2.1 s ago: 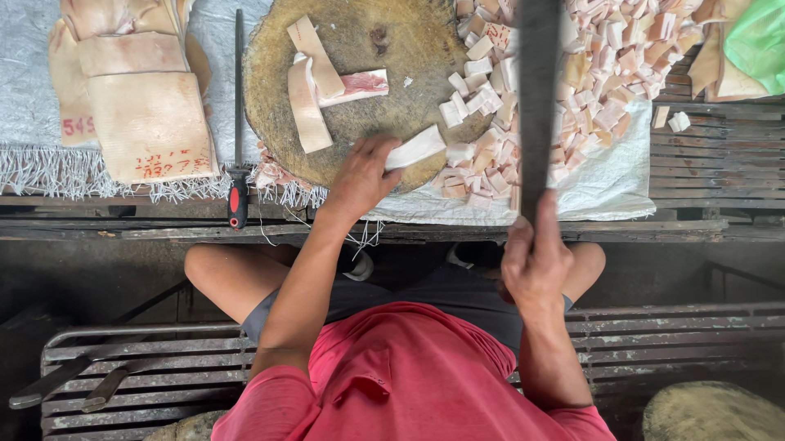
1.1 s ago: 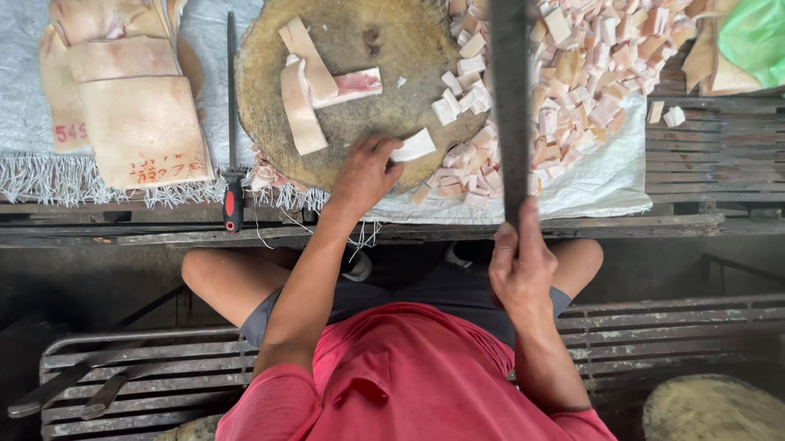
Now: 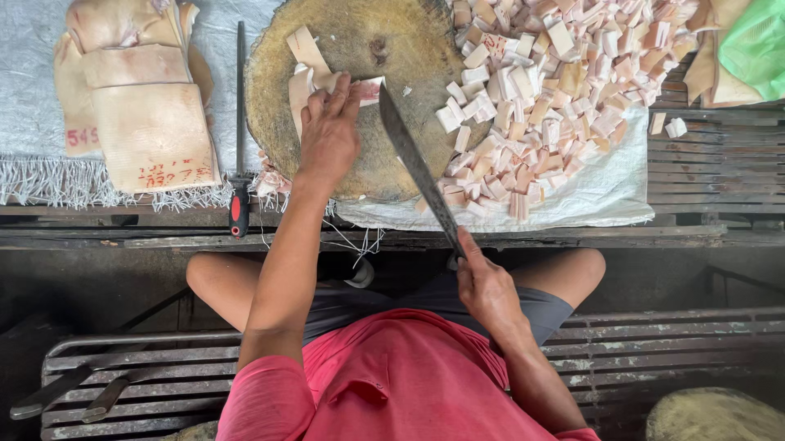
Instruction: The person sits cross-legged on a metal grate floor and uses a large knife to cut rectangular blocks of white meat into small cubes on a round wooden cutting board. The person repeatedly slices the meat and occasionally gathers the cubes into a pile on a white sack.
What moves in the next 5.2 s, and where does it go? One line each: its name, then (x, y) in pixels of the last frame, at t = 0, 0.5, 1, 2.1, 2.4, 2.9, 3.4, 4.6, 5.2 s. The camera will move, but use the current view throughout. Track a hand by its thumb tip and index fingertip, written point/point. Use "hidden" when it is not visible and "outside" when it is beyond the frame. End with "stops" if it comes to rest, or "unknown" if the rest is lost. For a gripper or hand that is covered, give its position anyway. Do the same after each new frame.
large knife with wooden handle: (429, 194) (465, 173) (463, 167) (438, 177) (491, 146) (449, 159) (418, 184) (462, 158) (546, 135)
pink-streaked strip of pork fat: (362, 92) (384, 126) (413, 169) (406, 173) (404, 168) (404, 166) (402, 162) hidden hidden
tan strip of pork skin: (309, 54) (309, 54) (309, 54) (309, 54) (309, 54) (309, 54) (309, 54) (373, 111) (398, 165)
left hand: (346, 126)/(352, 84) (368, 135)/(369, 113) (417, 186)/(402, 153) (386, 189)/(381, 167) (390, 187)/(385, 165) (393, 182)/(388, 162) (397, 182)/(387, 166) (360, 122)/(359, 94) (373, 195)/(370, 161)
right hand: (465, 264)/(469, 225) (482, 237)/(491, 201) (479, 228)/(487, 192) (467, 243)/(469, 207) (482, 238)/(500, 209) (468, 244)/(481, 213) (456, 248)/(457, 212) (480, 224)/(487, 190) (502, 239)/(530, 216)

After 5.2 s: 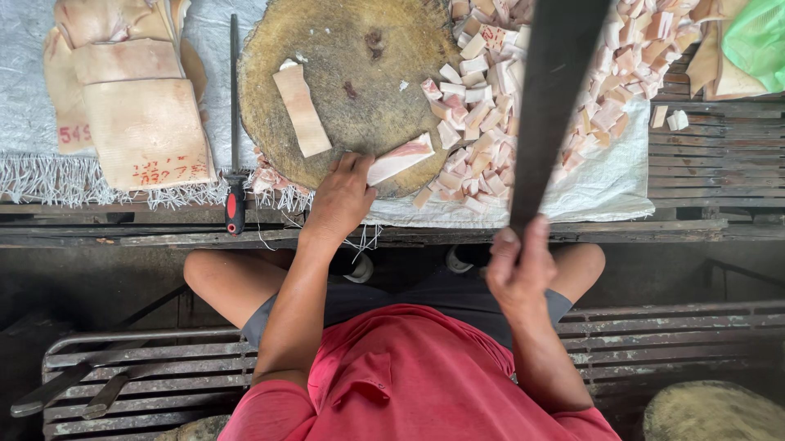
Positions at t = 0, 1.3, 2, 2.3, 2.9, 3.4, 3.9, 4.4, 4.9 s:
large knife with wooden handle: (547, 129) (468, 151) (410, 199) (450, 161) (473, 148) (446, 163) (437, 165) (428, 166) (425, 170)
tan strip of pork skin: (302, 111) (302, 111) (293, 105) (335, 120) (398, 171) (393, 164) (389, 168) (382, 170) (380, 168)
left hand: (373, 191)/(369, 156) (388, 183)/(380, 162) (334, 134)/(288, 111) (342, 155)/(313, 116) (385, 195)/(381, 165) (385, 191)/(383, 168) (374, 195)/(375, 169) (365, 192)/(377, 168) (370, 185)/(375, 168)
right hand: (503, 234)/(531, 211) (481, 245)/(495, 212) (452, 262)/(453, 226) (476, 230)/(483, 193) (491, 233)/(505, 195) (476, 242)/(481, 206) (466, 246)/(470, 206) (461, 244)/(460, 204) (453, 245)/(451, 206)

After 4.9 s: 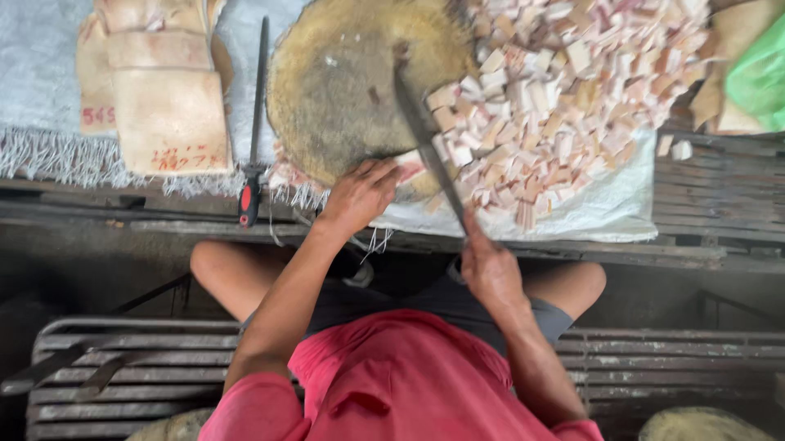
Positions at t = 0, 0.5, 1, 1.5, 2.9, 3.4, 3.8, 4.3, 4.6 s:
large knife with wooden handle: (442, 174) (441, 169) (432, 171) (457, 159) (407, 73) stops
pile of pork fat cubes: (567, 104) (567, 104) (567, 104) (567, 104) (584, 58) (602, 50) (609, 15) (617, 17) (583, 18)
left hand: (389, 184)/(395, 168) (390, 183)/(398, 171) (388, 191)/(396, 172) (415, 189)/(399, 143) (517, 206)/(508, 159) (539, 175)/(537, 137) (598, 116)/(577, 56) (671, 67)/outside (700, 38)/outside
right hand: (467, 249)/(468, 210) (470, 253)/(472, 218) (466, 245)/(468, 207) (491, 231)/(489, 196) (545, 166)/(605, 167) (575, 160)/(618, 165) (597, 119)/(633, 110) (688, 67)/(724, 62) (721, 6)/outside

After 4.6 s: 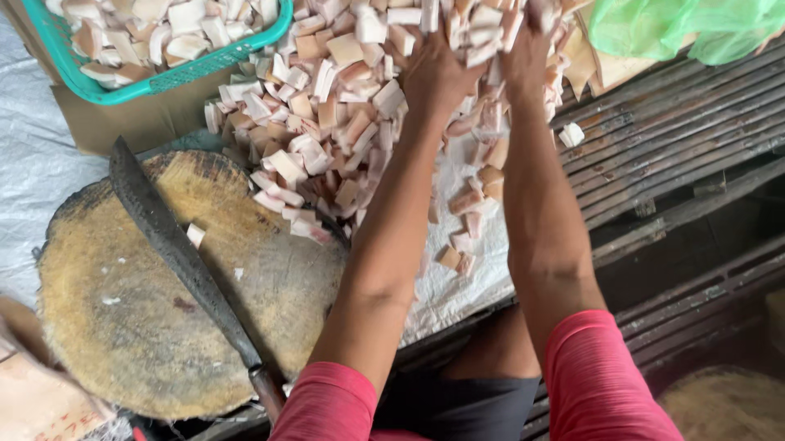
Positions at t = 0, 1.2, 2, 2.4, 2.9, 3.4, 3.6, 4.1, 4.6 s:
pile of pork fat cubes: (374, 92) (397, 136) (405, 108) (404, 108) (407, 90) (413, 59) (420, 54) (405, 53) (434, 45)
left hand: (494, 68)/(445, 24) (387, 318)/(353, 296) (374, 216)/(330, 167) (347, 204)/(318, 174) (379, 239)/(356, 137) (403, 158)/(414, 88) (394, 112)/(419, 42) (448, 114)/(430, 103) (291, 307)/(283, 288)
right hand: (498, 24)/outside (384, 298)/(426, 256) (397, 255)/(402, 227) (355, 310)/(347, 289) (406, 235)/(456, 184) (414, 159)/(466, 106) (440, 115)/(448, 64) (461, 119)/(480, 52) (322, 311)/(306, 297)

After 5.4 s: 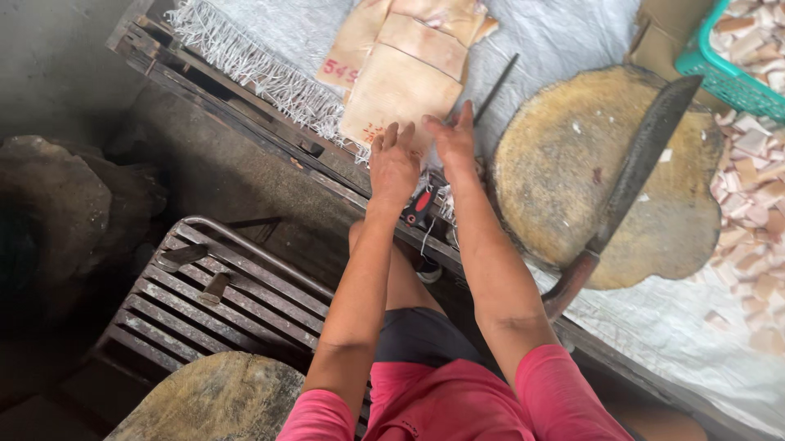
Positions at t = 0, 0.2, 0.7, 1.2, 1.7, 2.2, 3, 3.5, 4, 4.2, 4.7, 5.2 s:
large knife with wooden handle: (623, 198) (623, 198) (623, 198) (623, 198) (618, 203) (639, 264) (656, 315) (626, 302) (658, 305) outside (618, 322) (598, 299)
pork skin slab with red writing: (400, 100) (403, 107) (400, 108) (406, 106) (422, 126) (616, 252) (628, 235) (593, 242) (612, 241) (619, 238) (604, 253) (595, 281)
left hand: (413, 158)/(410, 124) (422, 158)/(409, 117) (422, 151)/(413, 115) (418, 133)/(411, 124) (443, 149)/(443, 135) (641, 247)/(629, 247) (630, 274)/(597, 232) (579, 263)/(571, 230) (592, 273)/(576, 216) (590, 270)/(579, 216) (573, 278)/(574, 237) (566, 308)/(562, 260)
right hand: (428, 119)/(465, 104) (427, 122)/(436, 117) (428, 135)/(447, 122) (428, 125)/(426, 115) (554, 253)/(596, 233) (615, 336)/(633, 322) (644, 380)/(644, 371) (628, 392)/(647, 375) (656, 405)/(692, 381) outside (636, 423)/(657, 398) (606, 380)/(632, 354)

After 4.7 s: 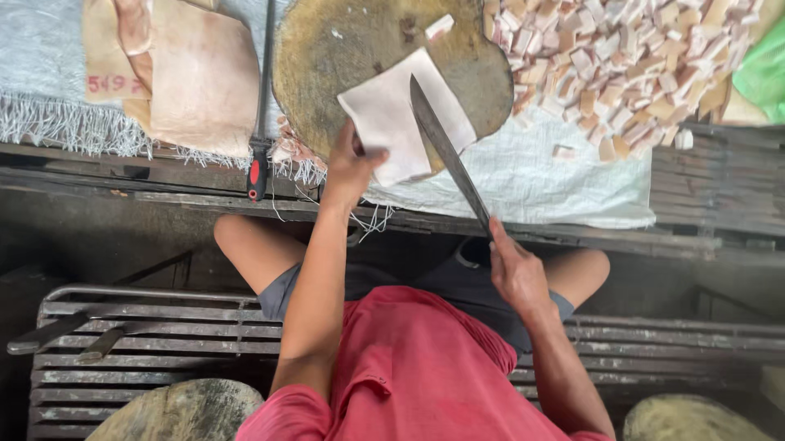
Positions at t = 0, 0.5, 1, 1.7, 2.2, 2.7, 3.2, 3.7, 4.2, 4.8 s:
large knife with wooden handle: (459, 174) (433, 163) (427, 154) (470, 132) (452, 142) (452, 153) (602, 130) (462, 142) (429, 164) (528, 142)
pork skin slab with red writing: (405, 116) (405, 147) (405, 142) (405, 138) (401, 144) (402, 146) (408, 144) (408, 141) (407, 144) (444, 142)
left hand: (387, 154)/(371, 116) (392, 186)/(368, 143) (388, 183)/(366, 139) (383, 130)/(383, 108) (368, 141)/(354, 119) (369, 144)/(363, 126) (382, 137)/(375, 123) (394, 136)/(385, 117) (358, 148)/(359, 109) (405, 131)/(477, 110)
right hand: (494, 251)/(496, 220) (457, 229)/(461, 195) (454, 234)/(455, 198) (485, 203)/(494, 167) (476, 214)/(480, 178) (480, 231)/(482, 194) (532, 235)/(574, 222) (479, 222)/(489, 186) (461, 232)/(463, 194) (511, 212)/(539, 176)

